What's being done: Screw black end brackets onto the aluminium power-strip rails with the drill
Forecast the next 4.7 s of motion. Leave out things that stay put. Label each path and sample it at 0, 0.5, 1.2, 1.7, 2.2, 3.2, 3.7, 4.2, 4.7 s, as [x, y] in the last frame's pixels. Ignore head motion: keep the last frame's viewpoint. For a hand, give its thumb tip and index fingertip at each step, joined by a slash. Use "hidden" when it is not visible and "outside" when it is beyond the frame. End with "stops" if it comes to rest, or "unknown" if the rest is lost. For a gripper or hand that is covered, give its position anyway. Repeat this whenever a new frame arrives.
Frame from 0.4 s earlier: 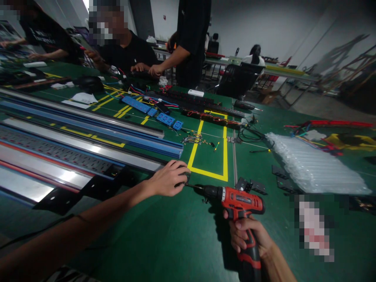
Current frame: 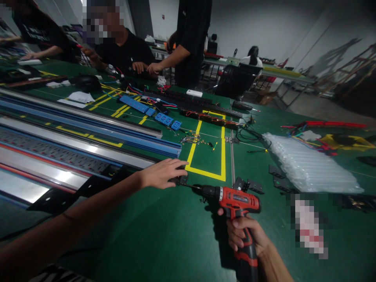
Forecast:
long silver rail with black edges: [91, 148] [89, 149] [88, 148] [88, 147] [87, 147] [86, 147] [89, 145] [86, 146] [70, 142]
right hand: [233, 225]/[225, 215] [231, 215]/[228, 220] stops

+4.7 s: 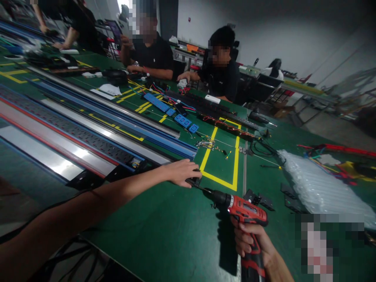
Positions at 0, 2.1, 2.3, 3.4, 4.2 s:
red and black cordless drill: [246, 219] hidden [261, 231] [261, 226] [264, 236]
long silver rail with black edges: [110, 133] [12, 111] [5, 104] [49, 117] [49, 117]
long blue rail: [115, 118] [115, 118] [115, 118] [119, 125] [121, 129]
left hand: [191, 186]/[199, 178] [158, 170]/[162, 165] [160, 160]/[156, 159] [190, 167]/[195, 169] [196, 177]/[196, 174]

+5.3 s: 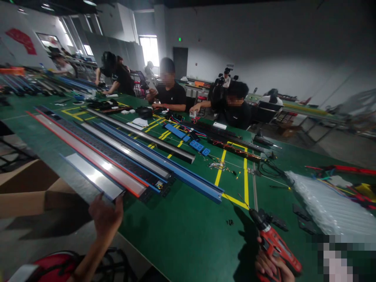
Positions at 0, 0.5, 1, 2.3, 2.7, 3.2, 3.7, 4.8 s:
red and black cordless drill: [273, 244] [273, 248] [273, 248] outside outside [297, 273] [292, 264] [291, 257]
long blue rail: [154, 158] [154, 158] [154, 158] [154, 158] [154, 158] [154, 158] [147, 152] [150, 154]
short silver rail with blue edges: [93, 175] [88, 177] [129, 195] stops
black end bracket: [266, 216] [266, 216] [266, 216] hidden [262, 215] hidden hidden [223, 196]
left hand: [120, 194]/[110, 191] [116, 192]/[109, 192] [122, 187]/[107, 183] unknown
right hand: [268, 254]/[264, 239] [267, 255]/[264, 239] [268, 256]/[262, 241] outside/[310, 275] outside/[307, 270] [290, 273]/[288, 260] [284, 269]/[283, 255] [285, 265]/[278, 248]

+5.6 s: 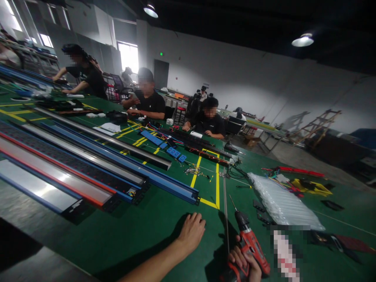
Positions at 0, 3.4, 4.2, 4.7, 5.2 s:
small black screw: hidden [174, 213] [172, 220] [191, 204] [204, 194]
left hand: [203, 227]/[204, 226] [175, 210]/[174, 212] [175, 222]/[177, 217] [189, 246]/[193, 200] [192, 205]/[199, 194]

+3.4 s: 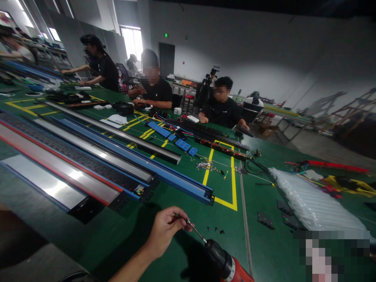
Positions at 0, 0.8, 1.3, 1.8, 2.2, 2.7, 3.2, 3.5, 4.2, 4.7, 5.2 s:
red and black cordless drill: hidden hidden hidden hidden [269, 225] [263, 230] [262, 227] [261, 226] [260, 225] stops
long blue rail: [130, 155] [130, 155] [130, 155] [130, 155] [132, 161] stops
small black screw: [186, 220] [184, 231] [206, 208] [220, 194] [227, 186] [216, 196] stops
left hand: [187, 218]/[186, 218] [187, 235]/[190, 228] [206, 267]/[208, 206] [205, 206]/[214, 195] [203, 204]/[212, 202] [203, 203]/[210, 201] stops

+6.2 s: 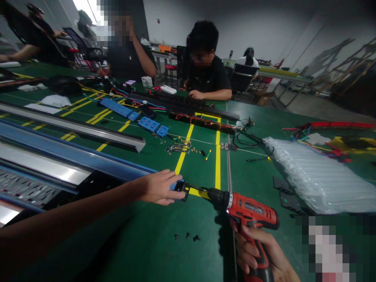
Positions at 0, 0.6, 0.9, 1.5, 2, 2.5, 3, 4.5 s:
right hand: [240, 226]/[236, 230] [241, 226]/[236, 230] [241, 229]/[233, 227] [243, 224]/[238, 230] [242, 226]/[236, 229] [243, 234]/[235, 227] [244, 219]/[236, 228] [241, 216]/[235, 226]

